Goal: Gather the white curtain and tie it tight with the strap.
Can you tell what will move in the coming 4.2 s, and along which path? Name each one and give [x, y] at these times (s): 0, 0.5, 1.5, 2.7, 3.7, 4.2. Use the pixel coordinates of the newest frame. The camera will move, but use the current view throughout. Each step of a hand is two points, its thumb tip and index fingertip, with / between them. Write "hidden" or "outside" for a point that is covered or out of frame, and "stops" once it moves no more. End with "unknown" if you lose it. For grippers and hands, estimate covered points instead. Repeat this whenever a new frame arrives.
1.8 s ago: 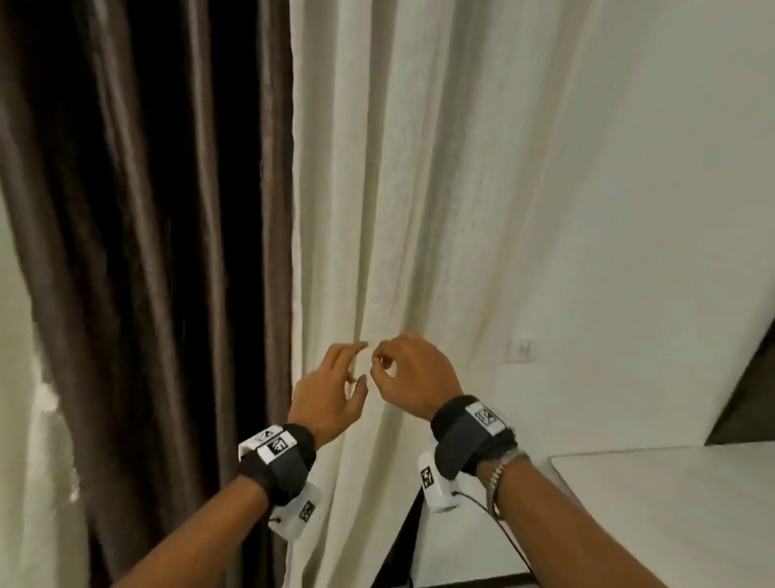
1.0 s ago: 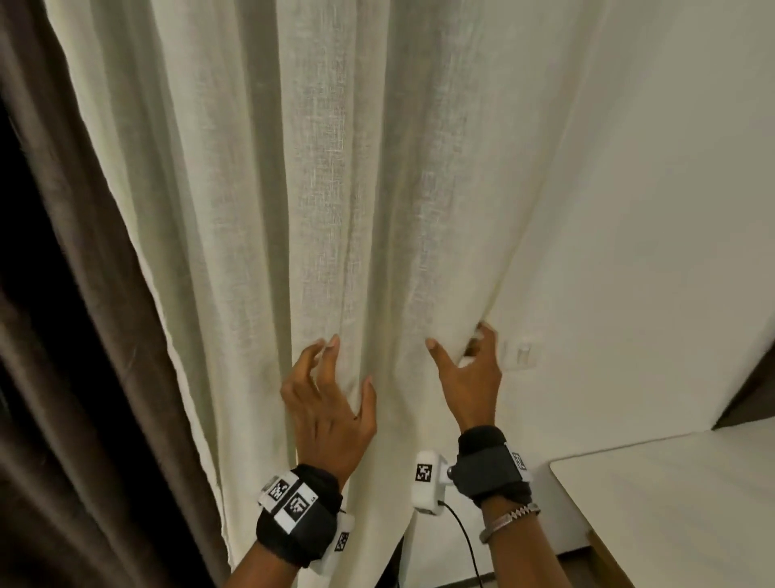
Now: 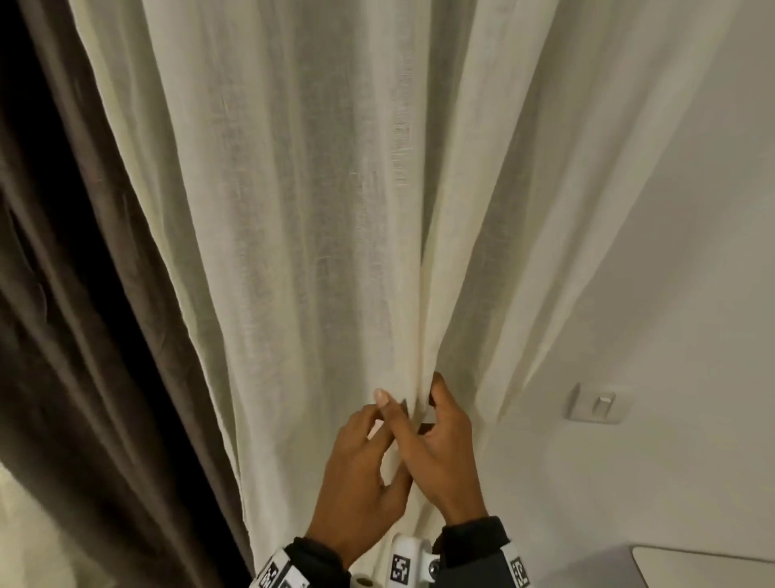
white linen curtain: [375, 230] [341, 238] [367, 230] [370, 288] [369, 312] [362, 319]
white fabric strap: hidden hidden hidden [423, 473] [453, 491] [415, 500]
left hand: [412, 451]/[416, 410] [304, 409]/[296, 405] [382, 398]/[357, 330] [384, 408]/[380, 380] [374, 391]/[366, 376] [374, 412]/[365, 387]
right hand: [389, 395]/[397, 383] [386, 385]/[398, 427] [338, 422]/[344, 375] [404, 480]/[418, 480] [438, 497]/[458, 493] [414, 501]/[412, 468]

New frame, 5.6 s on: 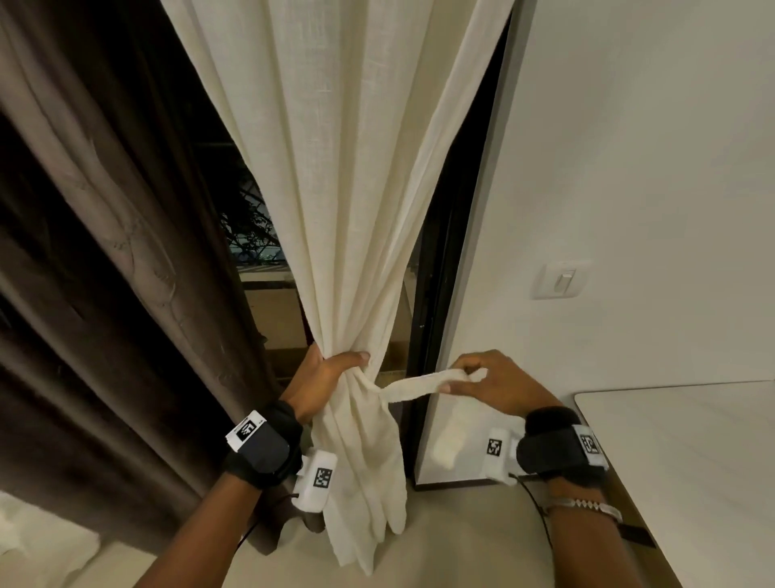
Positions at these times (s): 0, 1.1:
white fabric strap: [424, 384] [381, 380]
right hand: [441, 389]/[448, 386] [381, 378]/[363, 345]

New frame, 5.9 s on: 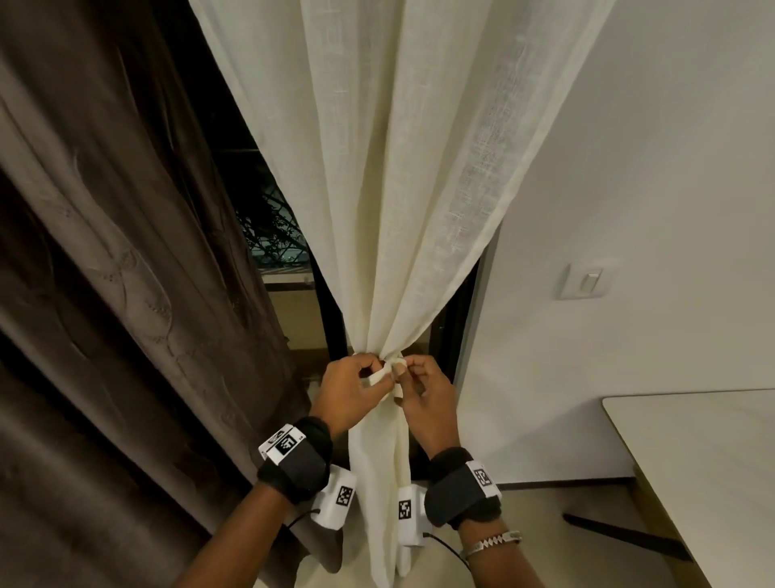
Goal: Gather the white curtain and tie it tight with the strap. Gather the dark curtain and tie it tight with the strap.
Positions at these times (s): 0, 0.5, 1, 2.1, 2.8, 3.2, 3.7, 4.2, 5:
white linen curtain: [381, 218] [385, 224] [370, 222] [408, 142] [318, 18] stops
dark brown curtain: [133, 315] [133, 315] [133, 315] [133, 315] [133, 315] outside outside outside outside
white fabric strap: [387, 369] [387, 366] [393, 366] [379, 381] stops
left hand: [392, 375]/[386, 382] [394, 369]/[395, 369] [390, 364]/[393, 381] [312, 288]/[301, 292] [60, 385]/[5, 377] [75, 369]/[21, 357] [128, 412]/[123, 353] outside outside

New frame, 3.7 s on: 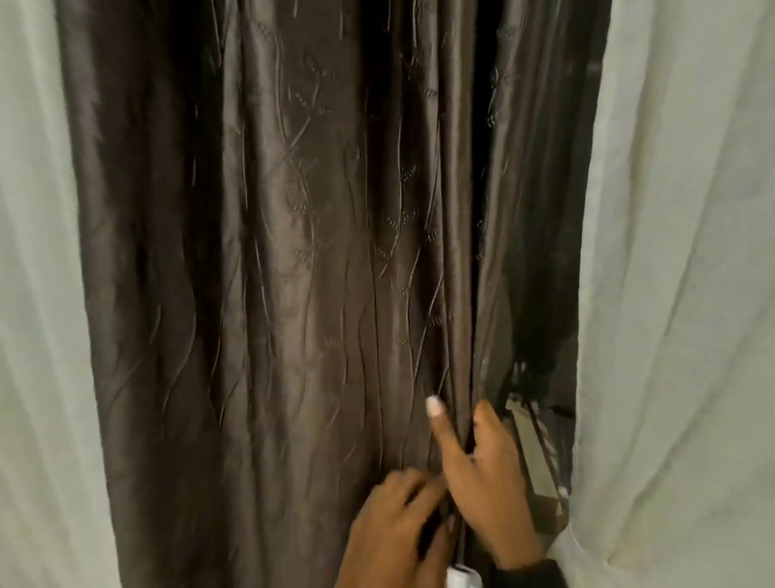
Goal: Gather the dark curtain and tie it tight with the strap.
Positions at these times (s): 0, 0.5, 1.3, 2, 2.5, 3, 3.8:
dark brown curtain: [315, 279] [312, 249] [335, 188] [318, 151] [312, 142] [296, 143] [313, 90]
dark brown strap: hidden hidden [187, 261] [187, 261] [271, 263] [349, 265] [375, 266]
left hand: [454, 537]/[465, 477] [346, 421]/[324, 376] [272, 361]/[272, 318] [341, 286]/[316, 230] [301, 271]/[318, 253] [309, 251]/[310, 227] [325, 264]/[287, 220]
right hand: [438, 403]/[439, 397] [413, 381]/[407, 371] [342, 330]/[363, 316] [282, 325]/[308, 280] [344, 265]/[335, 247] [340, 280]/[344, 234] [363, 245]/[350, 232]

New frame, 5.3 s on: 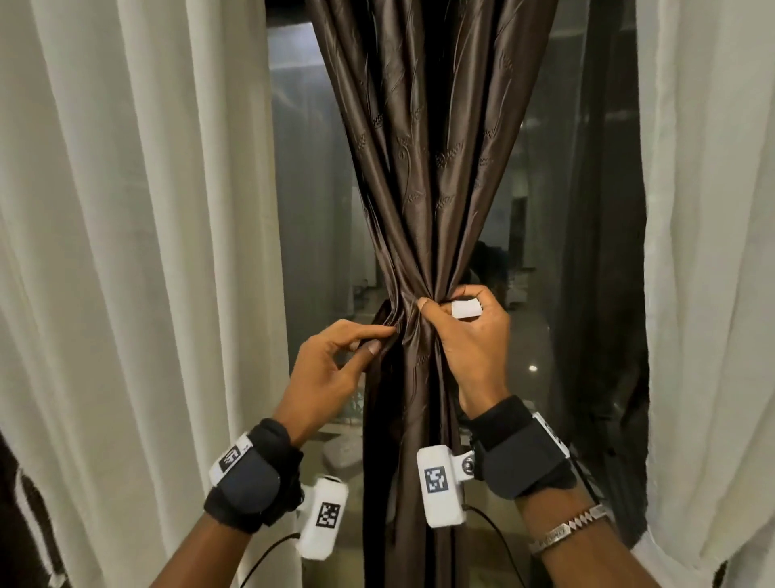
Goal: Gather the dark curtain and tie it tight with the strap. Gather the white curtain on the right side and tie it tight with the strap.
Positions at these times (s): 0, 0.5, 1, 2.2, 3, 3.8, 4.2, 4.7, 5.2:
dark brown curtain: [424, 218] [418, 211] [422, 187] [415, 213] [411, 227] [232, 454] stops
white linen curtain: [170, 255] [170, 255] [170, 255] [170, 255] [170, 255] [170, 255] [170, 255] [117, 348] [96, 352]
dark brown strap: [436, 312] [420, 328] [438, 315] [428, 306] [416, 305] [416, 305] [416, 305] hidden hidden
left hand: [375, 347]/[388, 331] [411, 354]/[434, 314] [443, 321]/[449, 311] [437, 307]/[438, 298] [359, 265]/[331, 240] [238, 440]/[242, 434] [218, 434]/[192, 411] [221, 471]/[221, 474] [185, 471]/[161, 453]
right hand: [421, 300]/[444, 295] [411, 328]/[429, 301] [445, 322]/[442, 281] [450, 323]/[449, 297] [461, 258]/[458, 266] [313, 427]/[313, 447] [220, 409]/[260, 387] [235, 454]/[241, 457] [238, 487]/[245, 473]

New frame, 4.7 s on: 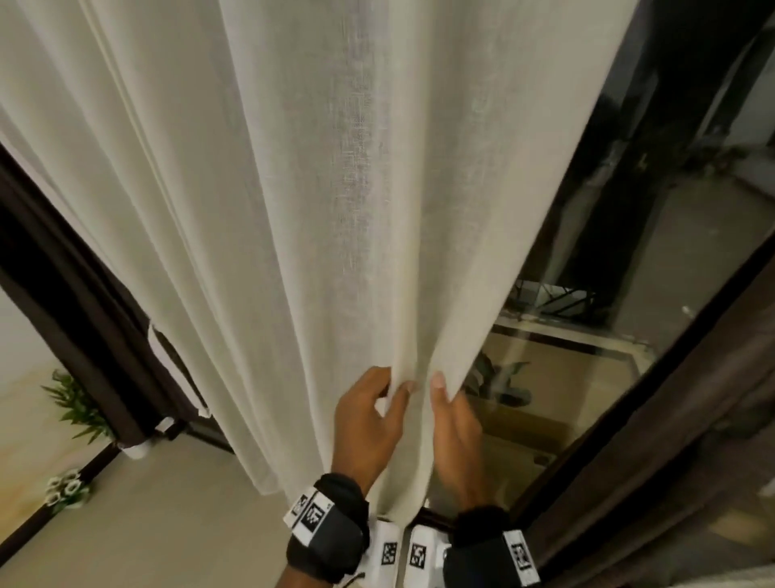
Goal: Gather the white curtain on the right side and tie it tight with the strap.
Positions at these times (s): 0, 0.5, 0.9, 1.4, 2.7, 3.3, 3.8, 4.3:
white linen curtain: [387, 230] [302, 225] [294, 227] [254, 224] [222, 249] [258, 251] [240, 245] [279, 262]
white fabric strap: hidden hidden hidden hidden [360, 422] [353, 404] [336, 414] [319, 396]
left hand: [408, 384]/[412, 388] [345, 365]/[312, 339] [337, 381]/[343, 376] [280, 354]/[269, 368] [332, 366]/[324, 348] [349, 395]/[344, 374] [341, 389]/[344, 373] [333, 411]/[324, 402]
right hand: [440, 375]/[427, 368] [408, 392]/[410, 375] [354, 362]/[378, 360] [358, 361]/[363, 362] [354, 417]/[364, 377] [355, 405]/[370, 397] [305, 437]/[331, 389] [345, 403]/[363, 377]

